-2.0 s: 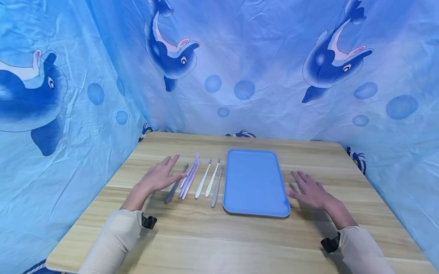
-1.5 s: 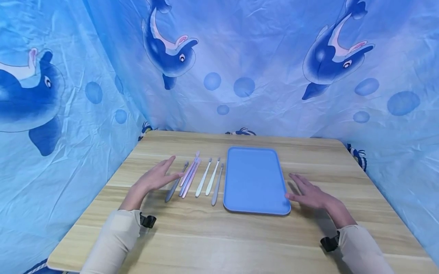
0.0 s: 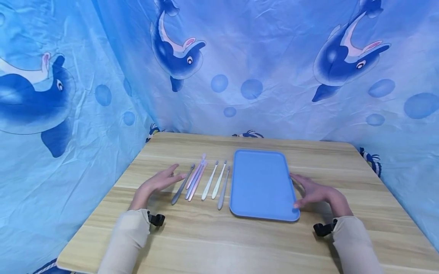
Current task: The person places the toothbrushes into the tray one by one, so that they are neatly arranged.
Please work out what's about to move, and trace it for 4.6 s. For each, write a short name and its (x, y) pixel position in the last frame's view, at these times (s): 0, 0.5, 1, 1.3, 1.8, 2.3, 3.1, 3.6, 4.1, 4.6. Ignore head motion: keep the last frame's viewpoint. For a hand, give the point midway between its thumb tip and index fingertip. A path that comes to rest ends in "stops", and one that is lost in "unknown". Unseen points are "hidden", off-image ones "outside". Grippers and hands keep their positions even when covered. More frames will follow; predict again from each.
left hand: (176, 170) (180, 173) (180, 177) (181, 178) (181, 180) (182, 183) (182, 187) stops

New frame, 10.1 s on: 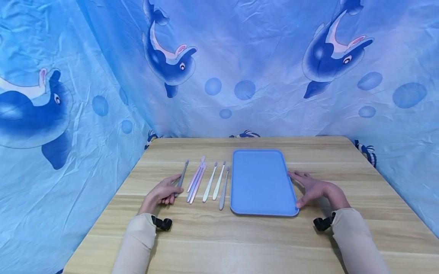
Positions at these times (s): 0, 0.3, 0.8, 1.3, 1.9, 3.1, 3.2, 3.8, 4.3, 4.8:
gray toothbrush: (182, 178) (183, 176) (184, 171) (190, 168) (199, 164) (226, 163) (228, 164) (242, 165) (252, 167) (264, 168)
left hand: (177, 183) (178, 181) (179, 175) (186, 172) (196, 169) (224, 167) (226, 167) (240, 169) (250, 170) (262, 171)

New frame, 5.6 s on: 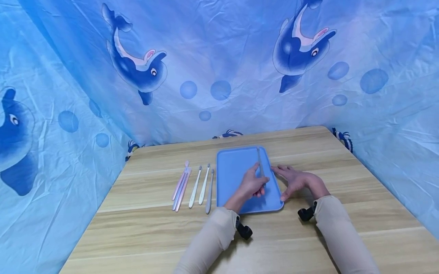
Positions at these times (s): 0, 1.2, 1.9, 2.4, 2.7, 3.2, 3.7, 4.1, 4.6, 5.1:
gray toothbrush: (261, 168) (270, 176) stops
left hand: (261, 170) (271, 178) (272, 179) (271, 178) (271, 176) (261, 170) (241, 164) (227, 161) (206, 158) (185, 157)

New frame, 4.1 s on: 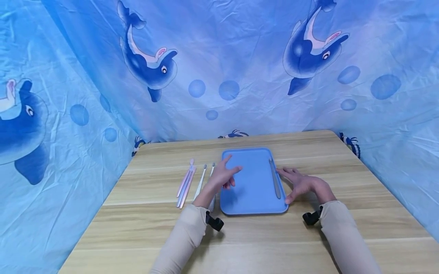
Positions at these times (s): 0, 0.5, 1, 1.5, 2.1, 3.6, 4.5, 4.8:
left hand: (233, 161) (213, 158) (192, 155) (175, 161) (173, 168) (177, 179) stops

